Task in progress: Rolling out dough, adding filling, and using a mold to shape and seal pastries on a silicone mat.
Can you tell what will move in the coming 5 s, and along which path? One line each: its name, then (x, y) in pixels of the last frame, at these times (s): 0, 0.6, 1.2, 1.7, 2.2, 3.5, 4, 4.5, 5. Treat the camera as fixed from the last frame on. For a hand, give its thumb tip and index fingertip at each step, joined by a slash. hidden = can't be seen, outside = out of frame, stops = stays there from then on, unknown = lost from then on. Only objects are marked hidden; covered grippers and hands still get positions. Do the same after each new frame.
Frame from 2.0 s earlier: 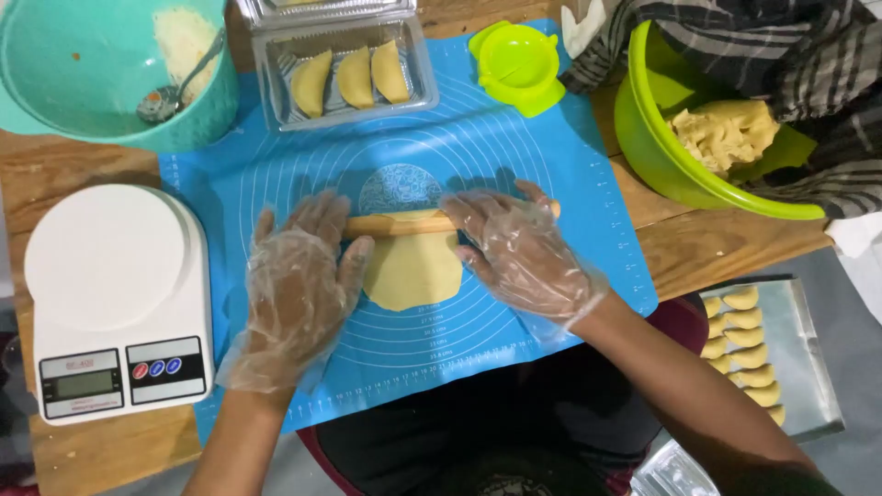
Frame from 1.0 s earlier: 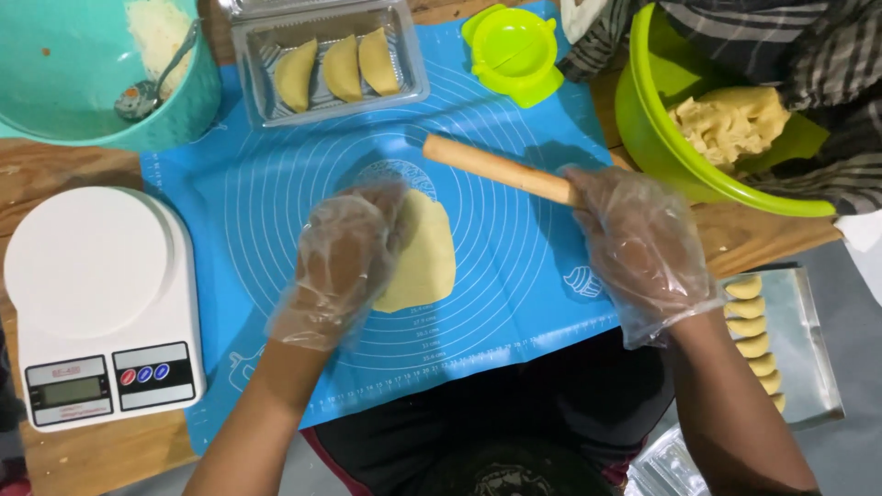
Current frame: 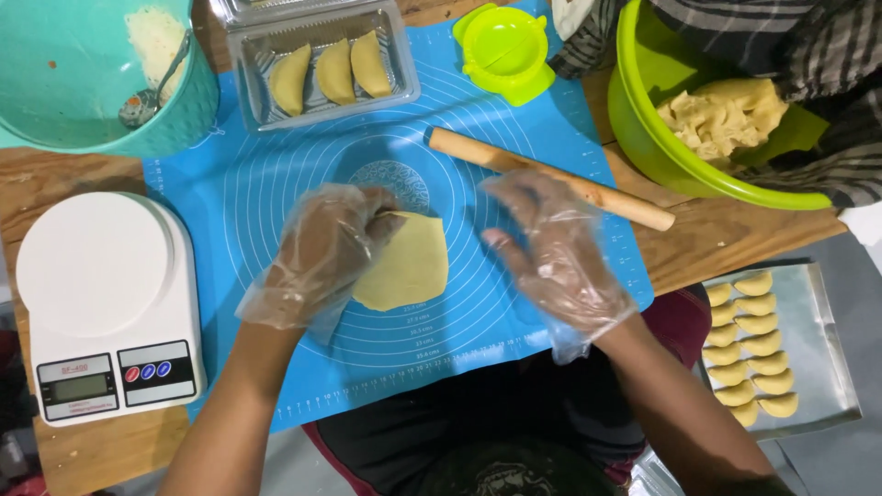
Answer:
wooden rolling pin: (549, 178) (549, 178) (549, 178) (545, 164) (436, 244) (403, 225) (395, 204) (394, 192) (393, 215)
flattened dough sheet: (401, 259) (398, 286) (401, 251) stops
left hand: (389, 221)/(399, 214) (366, 273)/(373, 264) (329, 270)/(322, 251) unknown
right hand: (485, 229)/(488, 182) (428, 291)/(407, 279) (443, 208)/(428, 184) (555, 180)/(555, 181) (458, 235)/(438, 229) (425, 150)/(422, 98) (435, 110)/(432, 56) (428, 86)/(429, 20) (427, 139)/(431, 96)

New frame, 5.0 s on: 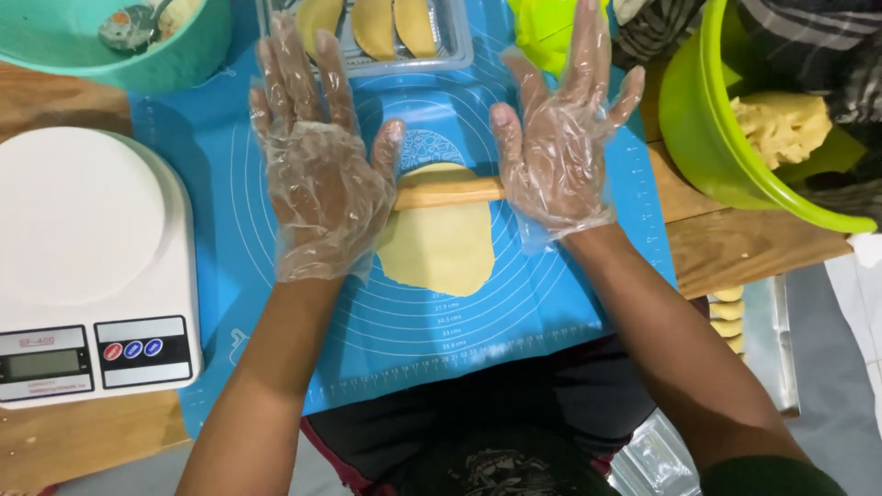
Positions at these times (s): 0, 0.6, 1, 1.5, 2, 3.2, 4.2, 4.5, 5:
wooden rolling pin: (444, 193) (442, 162) (443, 141) (457, 175) (495, 153) (631, 176) (622, 171) stops
flattened dough sheet: (437, 231) (437, 231) (437, 231) (437, 231) (437, 231) (441, 226) (455, 264) (468, 281) (451, 228)
left hand: (395, 118)/(321, 35) (378, 52)/(306, 0) (371, 13)/outside (402, 79)/outside (380, 117)/(337, 22) (459, 158)/(455, 143) (452, 234)/(465, 235) (436, 262)/(440, 256) (398, 223)/(405, 219)
right hand: (500, 111)/(493, 63) (505, 46)/(504, 1) (501, 2)/outside (515, 140)/(536, 61) (532, 175)/(520, 154) (642, 205)/(668, 199) (488, 270)/(487, 260) (512, 261)/(511, 255) (475, 185)/(466, 173)

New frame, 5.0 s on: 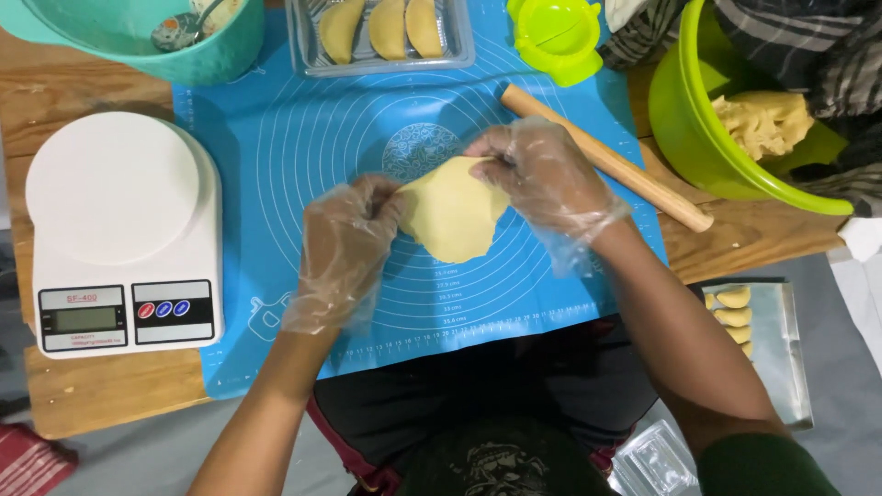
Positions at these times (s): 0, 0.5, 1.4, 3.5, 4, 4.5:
wooden rolling pin: (606, 158) (606, 157) (471, 220) (473, 132) (465, 116) (459, 202)
left hand: (403, 200)/(409, 198) (456, 261)/(454, 196) (421, 191)/(387, 119) (432, 50)/outside (419, 120)/(415, 96) (414, 178)/(378, 133)
right hand: (473, 168)/(466, 157) (522, 128)/(509, 128) (488, 223)/(488, 198) (525, 23)/outside (587, 84)/(526, 101) (475, 169)/(496, 167)

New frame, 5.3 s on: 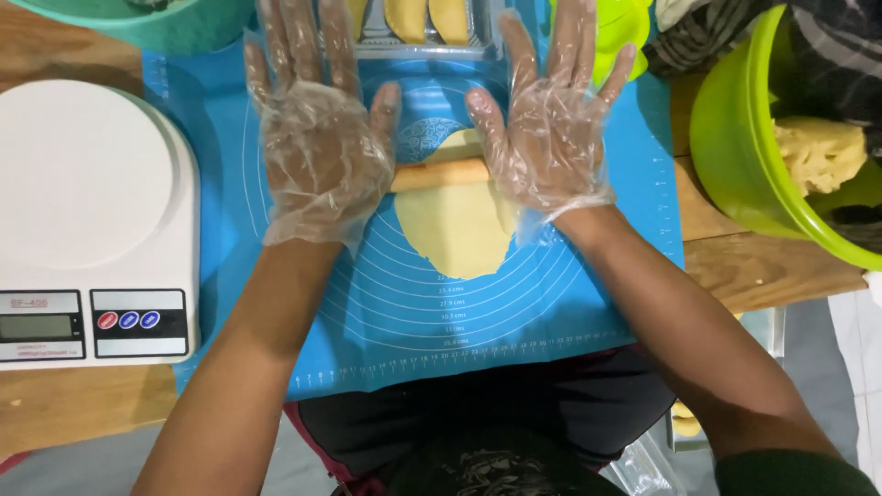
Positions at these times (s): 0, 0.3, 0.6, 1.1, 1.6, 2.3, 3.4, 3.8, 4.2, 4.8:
wooden rolling pin: (444, 174) (435, 162) (431, 152) (426, 136) (431, 127) (459, 115) (464, 145) (469, 168) (470, 198) (484, 221)
left hand: (395, 82)/outside (379, 60)/outside (376, 47)/outside (293, 51)/(329, 32) (290, 17)/outside (393, 150)/(393, 124) (415, 65)/outside (417, 113)/(379, 29) (419, 167)/(391, 104) (440, 224)/(396, 162)
right hand: (467, 90)/(504, 9) (469, 67)/outside (473, 42)/outside (476, 16)/outside outside (512, 88)/(522, 22) (506, 13)/outside (515, 56)/(553, 9) (522, 105)/(543, 31) (559, 154)/(531, 104)

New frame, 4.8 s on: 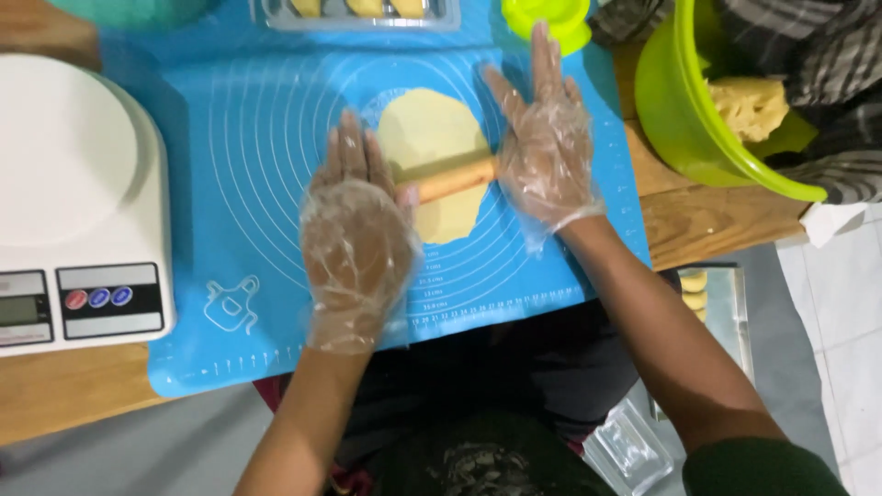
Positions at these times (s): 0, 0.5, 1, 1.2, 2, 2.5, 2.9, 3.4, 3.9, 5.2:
wooden rolling pin: (452, 180) (466, 195) (472, 211) (476, 223) (486, 272) (472, 204) (463, 147) (472, 190) (464, 109) (456, 97)
left hand: (411, 184)/(364, 122) (428, 224)/(383, 158) (449, 262)/(403, 199) (453, 281)/(412, 215) (476, 343)/(441, 292) (445, 195)/(394, 130) (443, 94)/(405, 13) (444, 194)/(421, 117) (436, 30)/outside (445, 35)/outside
right hand: (518, 118)/(487, 66) (517, 142)/(502, 87) (546, 175)/(525, 107) (550, 178)/(535, 118) (569, 249)/(573, 210) (519, 157)/(529, 86) (517, 60)/outside (527, 141)/(542, 80) outside (504, 8)/outside

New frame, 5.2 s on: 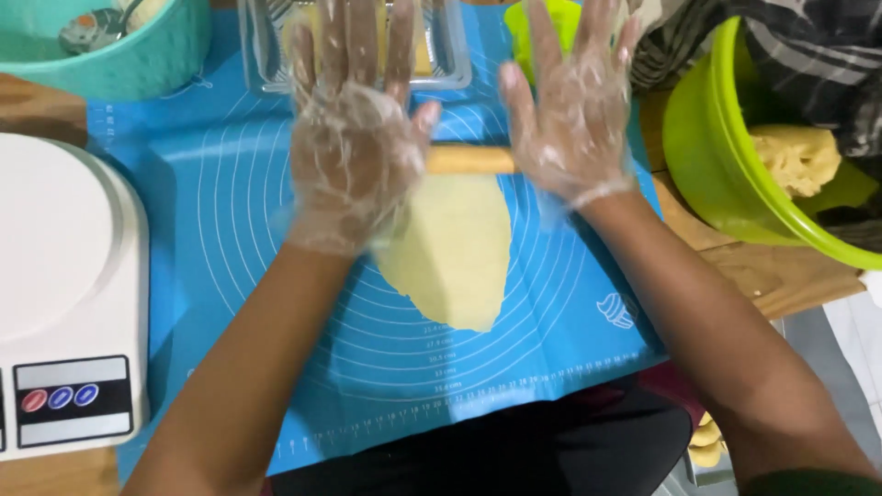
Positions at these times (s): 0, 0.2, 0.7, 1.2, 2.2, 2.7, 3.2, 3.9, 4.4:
wooden rolling pin: (462, 160) (461, 161) (450, 278) (425, 247) (457, 315) (499, 377) (493, 349) (478, 248) (478, 242)
left hand: (448, 96)/outside (440, 124)/(412, 17) (364, 274)/(356, 303) (402, 182)/(335, 94) (379, 292)/(371, 268) (440, 450)/(431, 370) (458, 388)/(431, 303) (473, 204)/(438, 93) (473, 200)/(427, 87)
right hand: (512, 66)/outside (504, 84)/(531, 0) (517, 272)/(497, 226) (448, 174)/(476, 94) (507, 296)/(485, 247) (557, 437)/(561, 364) (572, 385)/(554, 295) (531, 184)/(578, 103) (524, 179)/(560, 97)

